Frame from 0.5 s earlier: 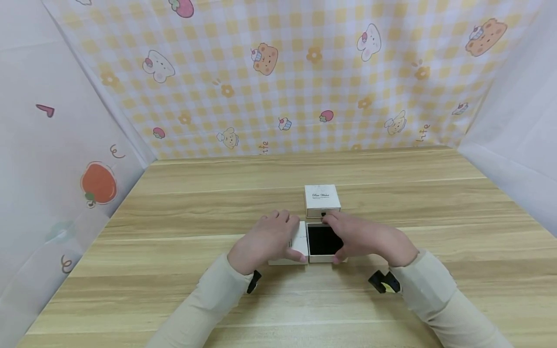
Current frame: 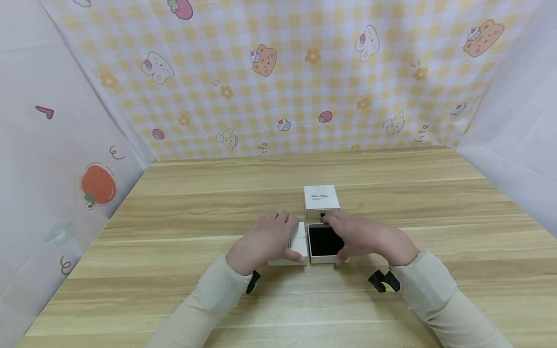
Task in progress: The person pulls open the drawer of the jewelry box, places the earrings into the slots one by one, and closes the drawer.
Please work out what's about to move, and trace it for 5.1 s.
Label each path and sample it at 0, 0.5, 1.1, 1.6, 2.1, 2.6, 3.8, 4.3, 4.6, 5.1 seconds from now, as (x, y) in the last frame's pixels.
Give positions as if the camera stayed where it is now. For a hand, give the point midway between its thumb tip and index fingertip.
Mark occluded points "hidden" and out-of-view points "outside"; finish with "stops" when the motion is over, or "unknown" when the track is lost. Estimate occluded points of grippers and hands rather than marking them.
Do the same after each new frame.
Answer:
left hand: (295, 248) (295, 247) (306, 242) (311, 245) stops
right hand: (327, 244) (327, 244) (327, 244) (327, 245) (328, 244) (328, 245) (345, 233) (357, 234) (356, 236) (355, 238)

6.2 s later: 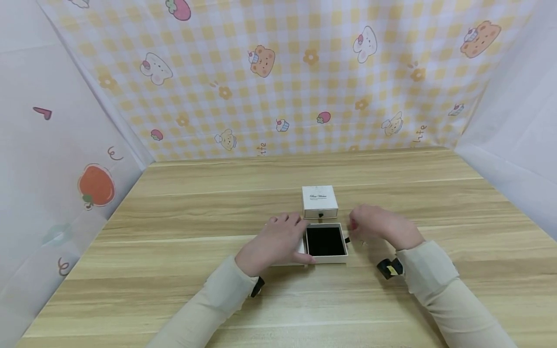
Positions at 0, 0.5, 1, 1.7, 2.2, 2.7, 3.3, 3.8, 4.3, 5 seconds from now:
left hand: (310, 243) (311, 240) (315, 226) (316, 228) (317, 228) (314, 224) (314, 218) (314, 219) (312, 221) (312, 223)
right hand: (352, 236) (350, 227) (336, 226) (324, 229) (320, 229) (325, 219) stops

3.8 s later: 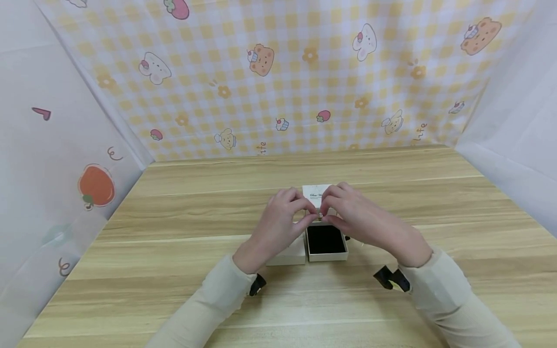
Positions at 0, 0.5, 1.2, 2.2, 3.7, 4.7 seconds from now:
small silver stud earring: (319, 215) (318, 216) (317, 218) (316, 225) (317, 230) (317, 232)
left hand: (314, 218) (312, 220) (312, 222) (312, 239) (310, 242) unknown
right hand: (323, 221) (323, 220) (321, 220) (319, 227) (320, 232) (319, 233)

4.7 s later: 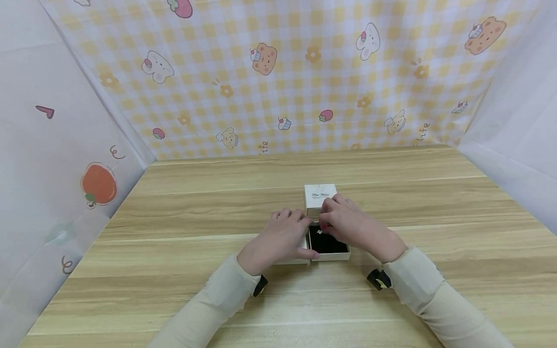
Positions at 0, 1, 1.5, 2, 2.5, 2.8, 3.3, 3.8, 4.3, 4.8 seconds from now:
right hand: (322, 232) (321, 230) (322, 231) (322, 232) (322, 231) (327, 229) (342, 228) (358, 236) (366, 239) (366, 238)

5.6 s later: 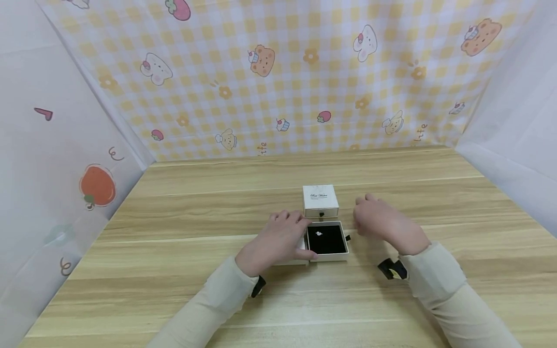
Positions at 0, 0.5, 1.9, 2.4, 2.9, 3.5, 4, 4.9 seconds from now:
small silver stud earring: hidden hidden hidden (318, 209) (316, 207) (317, 211) (318, 215) (320, 229)
left hand: (312, 242) (311, 241) (312, 226) (309, 215) (311, 213) (312, 216) (310, 216) (317, 235)
right hand: (361, 233) (346, 224) (318, 222) (322, 209) (320, 210) (320, 214) (322, 218) (323, 231)

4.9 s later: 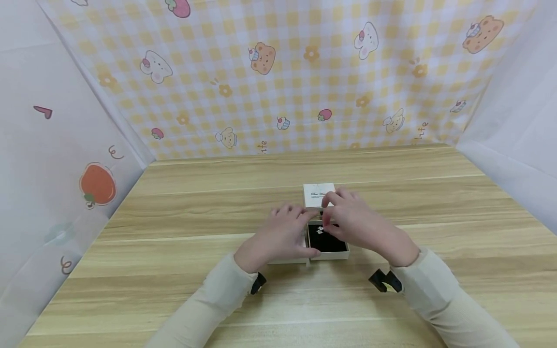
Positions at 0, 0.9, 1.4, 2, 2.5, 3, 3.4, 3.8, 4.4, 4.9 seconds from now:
small silver stud earring: (320, 227) (320, 241) (320, 242) stops
left hand: (317, 234) (314, 240) (313, 240) (314, 239) (314, 239) (314, 239) (314, 240) (314, 240) (313, 239) (303, 239)
right hand: (324, 230) (323, 239) (324, 240) (326, 243) (327, 244) (325, 246) (323, 243) (322, 242) (323, 232) (327, 237)

